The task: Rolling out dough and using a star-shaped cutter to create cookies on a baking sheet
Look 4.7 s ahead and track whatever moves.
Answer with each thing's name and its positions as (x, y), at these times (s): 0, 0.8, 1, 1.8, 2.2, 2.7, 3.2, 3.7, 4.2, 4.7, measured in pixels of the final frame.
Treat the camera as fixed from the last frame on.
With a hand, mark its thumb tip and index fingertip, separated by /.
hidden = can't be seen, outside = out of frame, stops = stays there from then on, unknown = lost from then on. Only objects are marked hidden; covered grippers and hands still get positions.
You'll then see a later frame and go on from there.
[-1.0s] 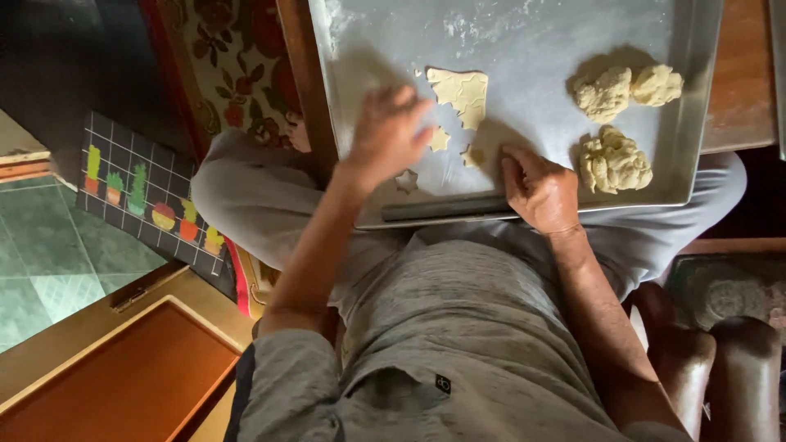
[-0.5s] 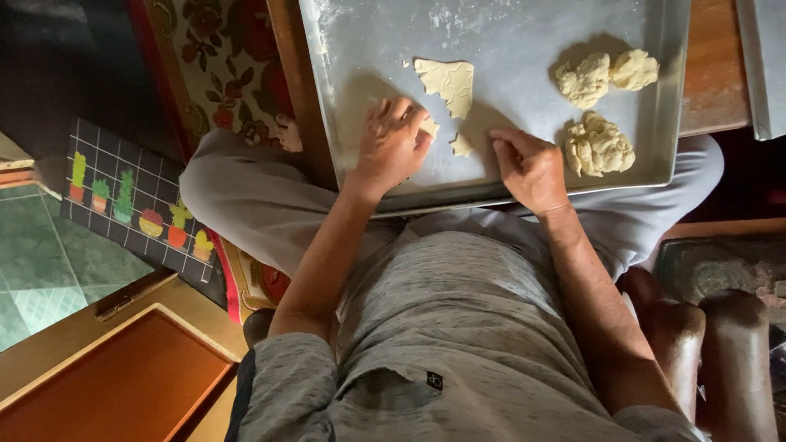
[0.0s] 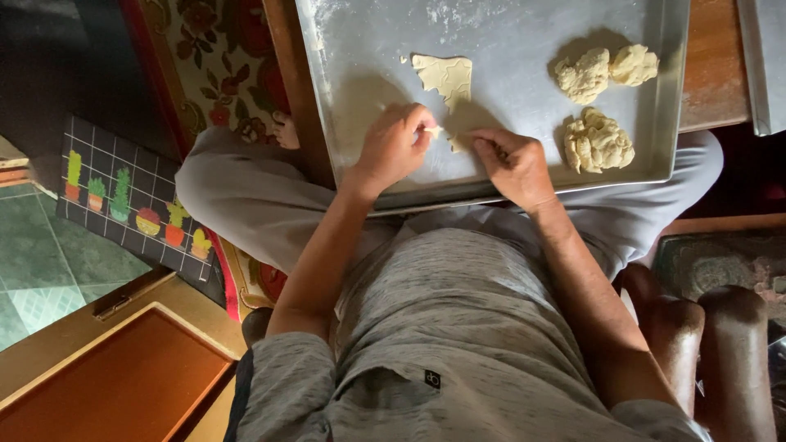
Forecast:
star-shaped dough cookie: (432, 130) (449, 161) (450, 162) (455, 156) (458, 153) (458, 39) (459, 3) stops
left hand: (427, 136)/(427, 127) (441, 161)/(457, 123) (440, 161)/(458, 123) (446, 155)/(462, 135) (448, 158)/(453, 132) (445, 31)/(468, 37) (451, 30)/(438, 24) (451, 13)/(440, 17) (447, 19)/(447, 7) (341, 53)/(339, 44)
right hand: (478, 141)/(470, 139) (458, 153)/(456, 152) (462, 150)/(460, 152) (465, 148)/(462, 155) (468, 146)/(467, 158) (494, 152)/(489, 142) (491, 153)/(485, 145) (488, 153)/(484, 146) (489, 152)/(486, 147) (470, 60)/(480, 51)

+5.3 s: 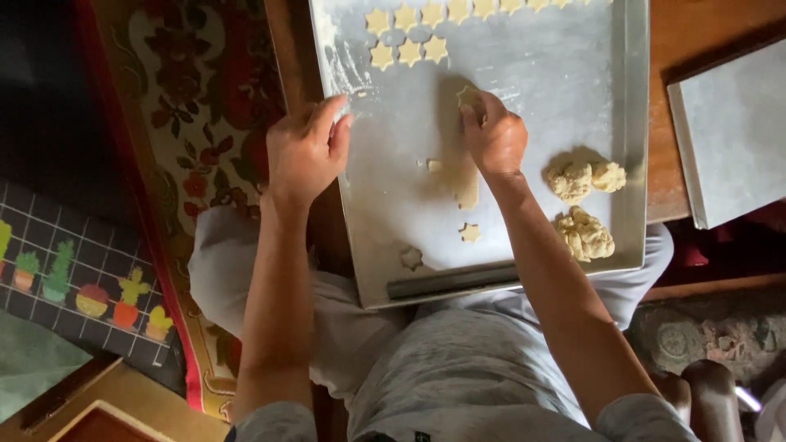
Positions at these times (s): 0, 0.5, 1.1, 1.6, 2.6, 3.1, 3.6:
star-shaped dough cookie: (468, 97) (460, 48) (459, 46) (463, 45) hidden hidden hidden
star-shaped dough cookie with ragged edges: (469, 232) (469, 232) (469, 232) (469, 232) (469, 232) (469, 232) (495, 221)
left hand: (350, 116)/(345, 100) (350, 116)/(345, 97) (350, 117)/(347, 98) (360, 122)/(355, 105) (434, 186)/(438, 169) (444, 189)/(445, 175) (440, 189)/(439, 176)
right hand: (463, 109)/(476, 98) (463, 57)/(465, 45) (461, 55)/(466, 46) (506, 102)/(505, 100) (488, 218)/(490, 205) (484, 248)/(489, 222) (495, 226)/(507, 225)

